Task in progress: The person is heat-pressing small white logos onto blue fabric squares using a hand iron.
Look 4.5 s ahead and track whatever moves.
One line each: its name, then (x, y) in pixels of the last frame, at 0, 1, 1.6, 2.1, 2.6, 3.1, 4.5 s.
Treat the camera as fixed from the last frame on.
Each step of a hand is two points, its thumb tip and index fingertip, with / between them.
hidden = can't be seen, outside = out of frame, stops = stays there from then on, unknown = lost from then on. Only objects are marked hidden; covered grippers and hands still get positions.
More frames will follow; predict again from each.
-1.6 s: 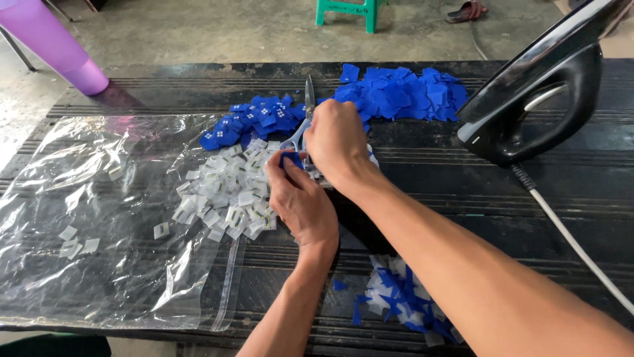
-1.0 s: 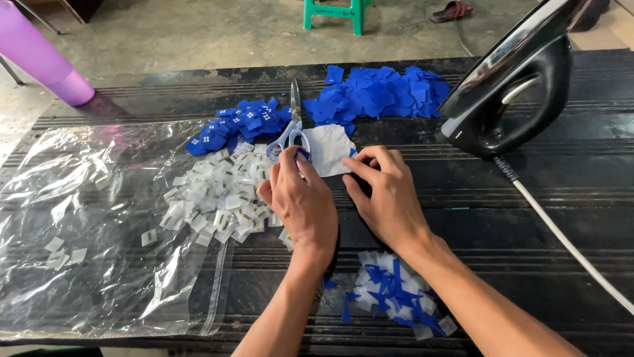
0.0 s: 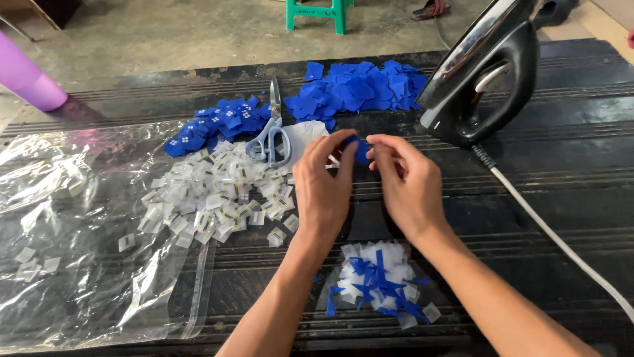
blue fabric square: (360, 151) (365, 175) (365, 170) stops
left hand: (355, 144)/(354, 132) (338, 147)/(346, 149) (269, 135)/(292, 130) (307, 137)/(317, 146) (330, 175)/(327, 171) (326, 176)/(327, 172) (202, 166)/(223, 149)
right hand: (379, 149)/(366, 140) (378, 164)/(369, 158) (373, 176)/(361, 172) (343, 182)/(338, 169) (331, 154)/(335, 150) (329, 149)/(337, 156) (296, 202)/(290, 189)

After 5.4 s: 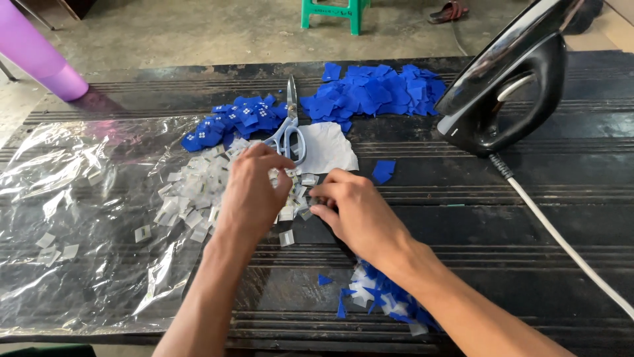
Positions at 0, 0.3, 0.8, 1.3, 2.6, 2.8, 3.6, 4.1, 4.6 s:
small white logo transfer: hidden hidden hidden hidden (297, 184) (305, 172) (398, 155) (392, 160) (386, 161)
left hand: (279, 172)/(293, 167) (276, 187)/(295, 176) (264, 189)/(288, 181) (260, 187)/(280, 172) (280, 196)/(279, 190) (279, 189)/(282, 182) (315, 197)/(316, 196) (374, 185)/(381, 179) (373, 190)/(382, 180)
right hand: (315, 211)/(309, 198) (304, 194)/(296, 192) (310, 191)/(297, 187) (305, 189)/(294, 178) (300, 191)/(300, 185) (301, 178)/(301, 172) (398, 160)/(398, 153) (393, 166)/(394, 157) (389, 165)/(390, 162)

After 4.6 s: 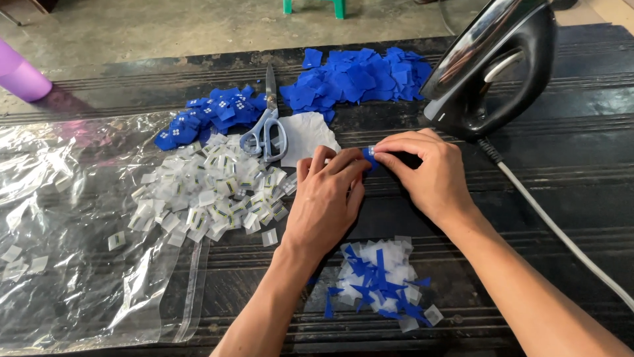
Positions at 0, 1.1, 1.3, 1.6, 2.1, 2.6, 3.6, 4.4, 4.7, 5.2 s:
right hand: (374, 155)/(375, 151) (374, 150)/(374, 140) (375, 150)/(374, 142) (374, 151)/(375, 144) (377, 146)/(378, 137) (372, 156)/(371, 146) (380, 147)/(377, 135) (374, 155)/(373, 144) (378, 144)/(377, 136) (387, 140)/(385, 136)

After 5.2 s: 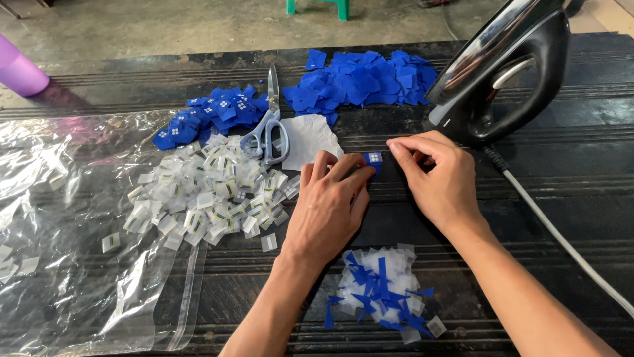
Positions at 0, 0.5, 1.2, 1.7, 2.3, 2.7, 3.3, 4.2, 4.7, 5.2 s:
white pressing paper: (309, 138) (309, 138) (309, 138) (311, 135) (310, 135) (354, 140) (377, 164) (374, 164) (379, 165) (380, 165)
left hand: (362, 187)/(372, 173) (361, 188)/(373, 175) (360, 184)/(371, 173) (328, 178)/(333, 157) (318, 161)/(323, 160) (352, 166)/(354, 155) (374, 178)/(356, 154) (368, 182)/(356, 160) (369, 179)/(359, 159) (377, 186)/(359, 158)
right hand: (391, 145)/(390, 141) (375, 160)/(376, 149) (402, 134)/(396, 135) (403, 133)/(399, 137) (405, 137)/(398, 136) (409, 130)/(388, 150) (398, 149)/(399, 153) (381, 164)/(385, 153) (536, 79)/(567, 89) (542, 54)/(550, 67)

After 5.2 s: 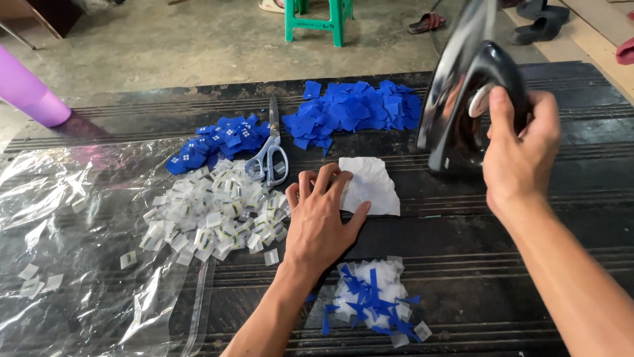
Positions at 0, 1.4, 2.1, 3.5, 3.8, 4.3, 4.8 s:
black clothes iron: (471, 104) (459, 191) (462, 191) (466, 111) (463, 101) (464, 105) (464, 107)
left hand: (367, 204)/(350, 180) (369, 207)/(351, 179) (370, 207)/(351, 179) (369, 206)/(350, 180) (369, 207)/(349, 181) (368, 206)/(349, 181) (362, 221)/(364, 194)
right hand: (500, 92)/(508, 101) (416, 156)/(463, 172) (417, 153)/(465, 173) (492, 60)/(497, 91) (502, 73)/(500, 93) (505, 98)/(496, 116) (538, 134)/(535, 138)

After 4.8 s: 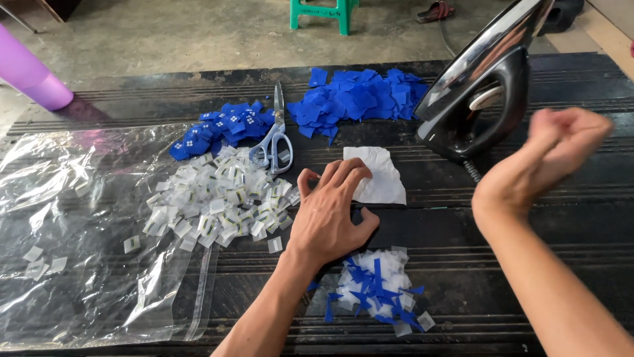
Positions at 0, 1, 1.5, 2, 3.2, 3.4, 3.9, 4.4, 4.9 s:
white pressing paper: (375, 176) (372, 173) (366, 156) (360, 146) (311, 152) stops
left hand: (368, 211)/(370, 183) (375, 206)/(369, 177) (354, 178)/(356, 180) (336, 175)/(344, 164) (368, 186)/(357, 172) (369, 188)/(363, 176) (368, 183)/(369, 170) (368, 185)/(368, 175) (372, 183)/(376, 173)
right hand: (554, 124)/(551, 128) (414, 167)/(403, 161) (407, 167)/(392, 166) (390, 180)/(377, 174) (376, 181)/(374, 160) stops

